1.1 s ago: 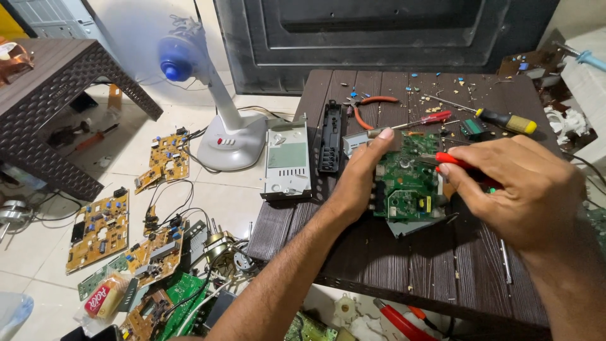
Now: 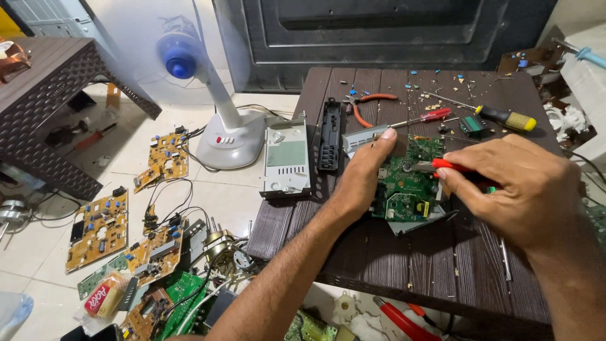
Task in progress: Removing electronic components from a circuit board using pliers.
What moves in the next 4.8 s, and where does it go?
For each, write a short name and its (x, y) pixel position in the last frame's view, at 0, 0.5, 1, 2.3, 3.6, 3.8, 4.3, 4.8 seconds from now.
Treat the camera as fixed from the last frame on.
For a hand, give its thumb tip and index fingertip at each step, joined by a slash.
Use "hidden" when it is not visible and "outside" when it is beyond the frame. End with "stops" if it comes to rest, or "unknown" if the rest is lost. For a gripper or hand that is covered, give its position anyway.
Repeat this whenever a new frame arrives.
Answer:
left hand: (384, 136)/(403, 156) (388, 133)/(398, 169) (389, 136)/(403, 166) (384, 136)/(401, 152) (384, 135)/(401, 150) (384, 135)/(400, 150) (386, 133)/(404, 163) (387, 135)/(406, 164)

